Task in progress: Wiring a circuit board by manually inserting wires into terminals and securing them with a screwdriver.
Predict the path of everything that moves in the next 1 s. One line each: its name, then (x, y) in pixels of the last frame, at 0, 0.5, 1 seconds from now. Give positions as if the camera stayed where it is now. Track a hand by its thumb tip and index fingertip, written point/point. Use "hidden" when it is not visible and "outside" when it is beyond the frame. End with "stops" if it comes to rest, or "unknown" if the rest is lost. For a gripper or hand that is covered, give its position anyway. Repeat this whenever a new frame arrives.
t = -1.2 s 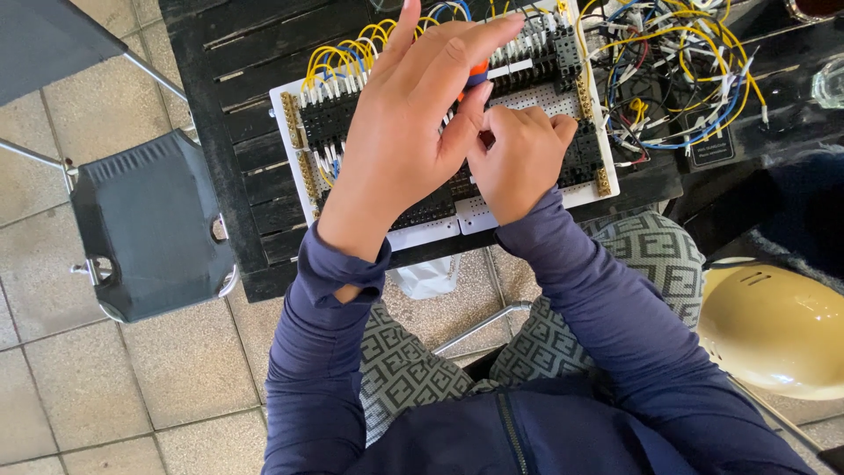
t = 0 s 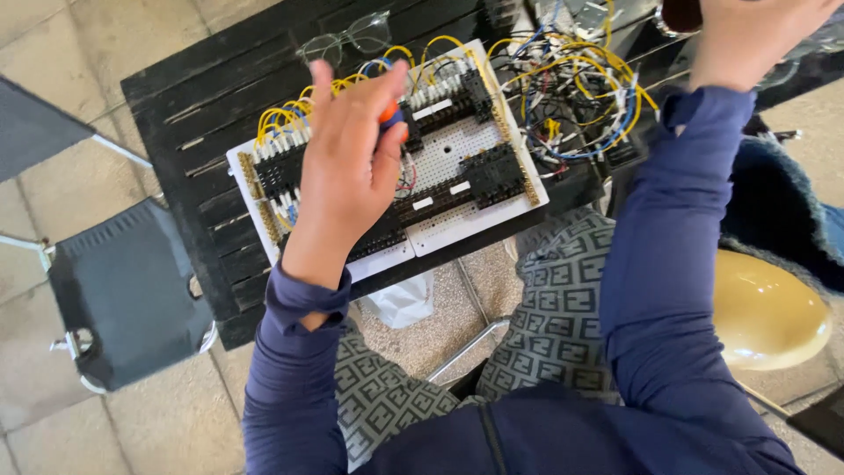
blue and orange screwdriver: (392, 115) (348, 100) (226, 275)
glass of dark drink: (681, 15) (633, 22) (571, 32)
left hand: (393, 123)/(399, 72) (325, 99)/(324, 66) (157, 234)/(166, 213)

